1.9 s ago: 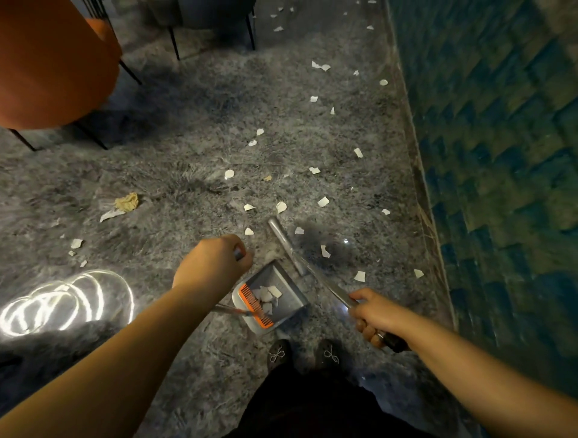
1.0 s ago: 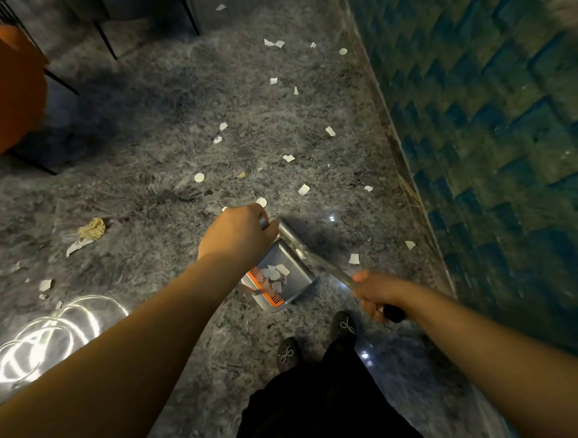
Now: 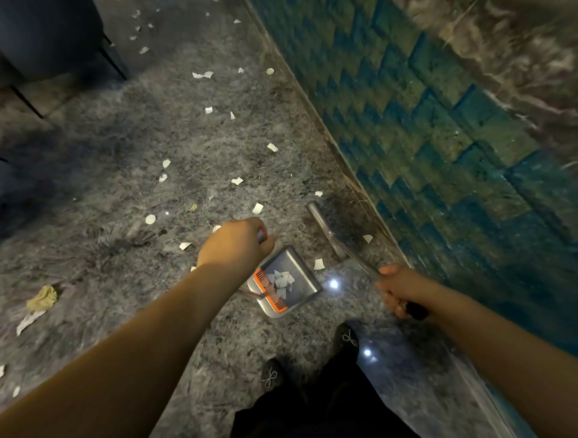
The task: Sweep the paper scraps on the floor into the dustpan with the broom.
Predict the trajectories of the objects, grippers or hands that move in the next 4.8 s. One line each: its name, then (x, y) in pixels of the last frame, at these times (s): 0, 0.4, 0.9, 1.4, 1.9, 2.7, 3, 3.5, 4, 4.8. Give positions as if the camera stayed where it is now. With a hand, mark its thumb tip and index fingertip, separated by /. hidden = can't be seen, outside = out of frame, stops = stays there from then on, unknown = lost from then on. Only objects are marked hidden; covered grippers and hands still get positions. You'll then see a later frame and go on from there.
grey broom with metal handle: (347, 250) (356, 248) (354, 252) (414, 224) (412, 222) (360, 228) (346, 185) (337, 152) (307, 146) (228, 204)
grey dustpan with orange comb: (283, 282) (310, 265) (331, 260) (366, 242) (373, 234) (341, 222) (305, 194) (271, 175) (266, 164) (222, 213)
left hand: (275, 234)/(263, 237) (308, 212)/(295, 218) (323, 206)/(310, 212) (361, 194)/(348, 199) (361, 189)/(347, 192) (313, 179)/(303, 186) (275, 155)/(267, 164) (248, 136)/(239, 144) (228, 137)/(221, 147) (161, 215)/(159, 227)
right hand: (380, 285)/(378, 275) (388, 282)/(384, 279) (403, 286)/(392, 278) (451, 262)/(444, 252) (448, 254)/(440, 250) (408, 259)/(399, 255) (382, 218)/(381, 213) (369, 172)/(364, 171) (334, 160)/(329, 167) (266, 195)/(257, 197)

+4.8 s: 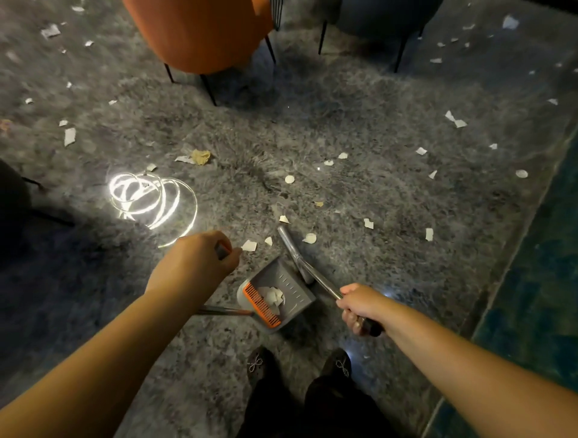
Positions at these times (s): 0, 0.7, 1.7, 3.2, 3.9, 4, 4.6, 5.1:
grey broom with metal handle: (309, 269) (302, 245) (186, 291) (132, 299) (147, 281) (160, 270) (313, 212) (448, 180)
grey dustpan with orange comb: (275, 294) (182, 291) (133, 306) (63, 336) (74, 318) (91, 301) (254, 215) (364, 178)
left hand: (240, 246)/(229, 252) (150, 250)/(141, 255) (112, 257)/(106, 263) (19, 297)/(14, 308) (26, 290)/(21, 301) (44, 274)/(39, 284) (230, 179)/(224, 183) (355, 140)/(346, 142)
right hand: (340, 303)/(333, 292) (317, 269)/(319, 265) (222, 313)/(222, 300) (173, 298)/(171, 301) (195, 301)/(194, 288) (208, 296)/(208, 283) (343, 253)/(345, 242) (474, 222)/(469, 215)

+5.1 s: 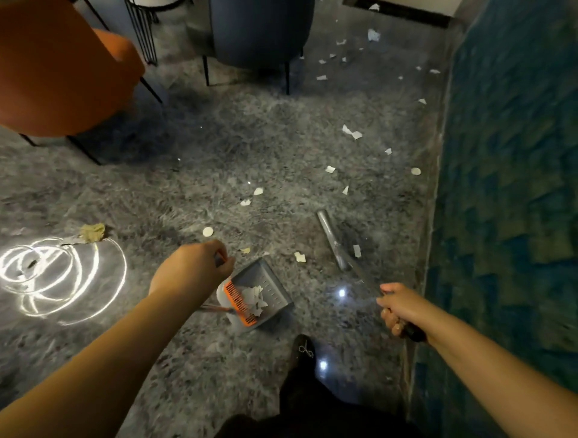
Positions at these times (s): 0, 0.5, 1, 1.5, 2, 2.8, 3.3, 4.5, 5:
grey broom with metal handle: (345, 256) (386, 245) (317, 243) (200, 236) (144, 219) (227, 138) (183, 148) (71, 256) (30, 302)
grey dustpan with orange comb: (254, 295) (277, 269) (247, 263) (131, 265) (57, 248) (140, 163) (110, 172) outside outside
left hand: (233, 253)/(223, 255) (252, 228)/(241, 230) (214, 222)/(205, 225) (92, 234)/(84, 239) (15, 228)/(10, 234) (90, 153)/(85, 156) (50, 173)/(47, 182) outside outside
right hand: (379, 300)/(372, 292) (409, 274)/(406, 270) (338, 273)/(333, 268) (220, 263)/(217, 257) (175, 241)/(175, 237) (247, 150)/(243, 147) (206, 159)/(200, 155) (101, 245)/(104, 249) (76, 273)/(73, 275)

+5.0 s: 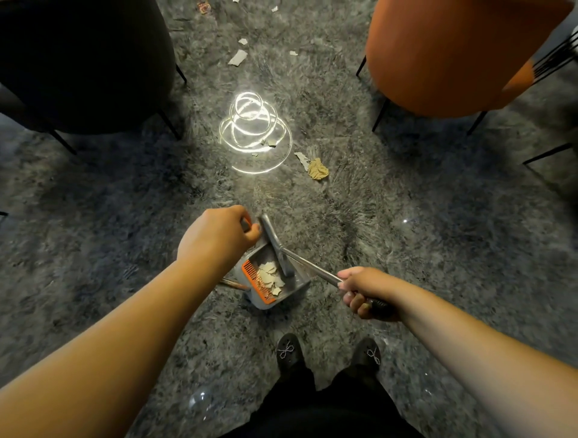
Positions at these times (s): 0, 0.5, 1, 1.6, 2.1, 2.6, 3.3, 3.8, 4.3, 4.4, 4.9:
grey broom with metal handle: (298, 258) (312, 211) (329, 141) (345, 79) (309, 90) (280, 65) (275, 31) (241, 37) (242, 16) (245, 7) outside
grey dustpan with orange comb: (270, 275) (255, 239) (269, 152) (294, 81) (287, 70) (256, 48) (211, 22) (208, 13) (212, 5) outside outside
crumpled yellow paper: (318, 169) (318, 169) (318, 169) (318, 169) (294, 189) (274, 178) (232, 165) (232, 165) (233, 162) (236, 155) (242, 99)
left hand: (257, 221)/(247, 225) (221, 198)/(215, 205) (243, 116)/(236, 124) (282, 39)/(274, 46) (274, 29)/(266, 37) (228, 15)/(223, 19) outside outside outside outside outside
right hand: (343, 287)/(334, 274) (348, 245)/(344, 230) (359, 163)/(354, 159) (369, 93)/(362, 92) (342, 101)/(336, 106) (316, 77)/(310, 80) (299, 37)/(294, 43) (271, 44)/(264, 43) (277, 19)/(269, 19) (279, 11)/(270, 13) outside

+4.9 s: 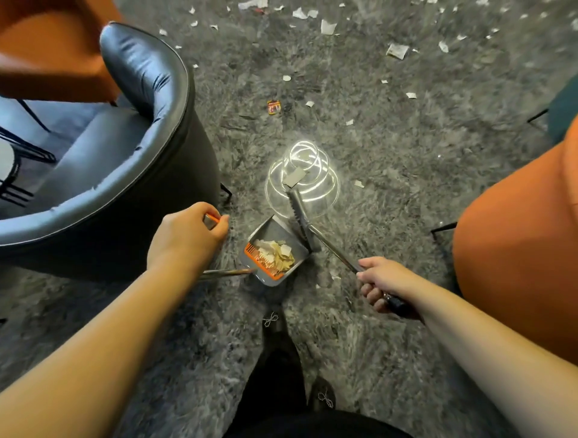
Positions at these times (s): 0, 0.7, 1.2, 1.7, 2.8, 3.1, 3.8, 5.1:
grey broom with metal handle: (318, 235) (317, 142) (317, 78) (310, 96) (298, 109) (279, 121) (328, 89) (373, 88)
grey dustpan with orange comb: (275, 251) (260, 143) (272, 96) (270, 89) (252, 107) (252, 106) (294, 77) (364, 65)
crumpled yellow paper: (282, 258) (272, 208) (273, 198) (273, 196) (264, 204) (264, 204) (287, 184) (322, 179)
large rectangular paper scrap: (294, 177) (294, 177) (294, 177) (292, 179) (256, 203) (257, 203) (283, 182) (315, 177)
left hand: (227, 211)/(220, 216) (237, 104)/(229, 112) (255, 61)/(248, 69) (252, 54)/(245, 61) (236, 62)/(230, 69) (242, 62)/(234, 69) (281, 45)/(276, 49) (359, 31)/(352, 35)
right hand: (360, 274)/(352, 257) (347, 163)/(344, 156) (342, 84)/(337, 92) (338, 102)/(327, 108) (319, 125)/(312, 128) (307, 131)/(302, 136) (356, 112)/(350, 108) (405, 103)/(395, 103)

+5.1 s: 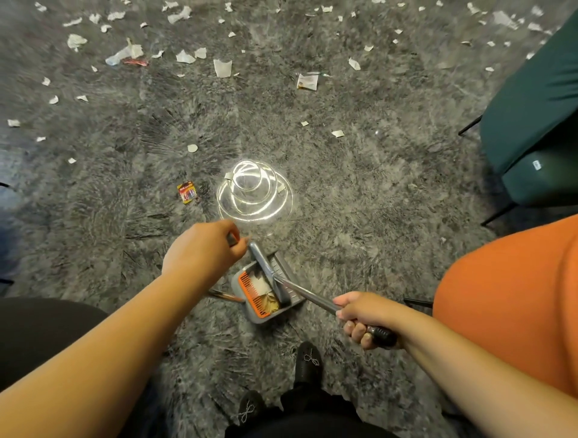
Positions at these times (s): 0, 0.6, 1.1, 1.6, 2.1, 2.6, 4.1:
grey broom with metal handle: (293, 286) (285, 222) (262, 164) (254, 115) (195, 104) (147, 104) (201, 138)
grey dustpan with orange comb: (267, 288) (224, 239) (166, 177) (160, 128) (136, 109) (92, 113) (127, 132)
crumpled yellow paper: (268, 303) (228, 253) (169, 188) (165, 136) (143, 116) (100, 120) (134, 139)
small orange wrapper: (187, 192) (187, 192) (187, 192) (187, 192) (187, 192) (187, 192) (223, 210)
large rectangular paper scrap: (260, 285) (212, 238) (151, 169) (150, 123) (127, 106) (82, 113) (115, 127)
left hand: (243, 235)/(235, 237) (165, 196)/(159, 202) (119, 138)/(115, 145) (107, 105)/(104, 112) (79, 99)/(75, 107) (31, 108)/(30, 119) (80, 118)/(76, 126)
right hand: (343, 315)/(329, 303) (319, 255)/(315, 240) (284, 187)/(286, 180) (267, 132)/(264, 126) (213, 116)/(206, 110) (176, 110)/(166, 107) (253, 134)/(244, 140)

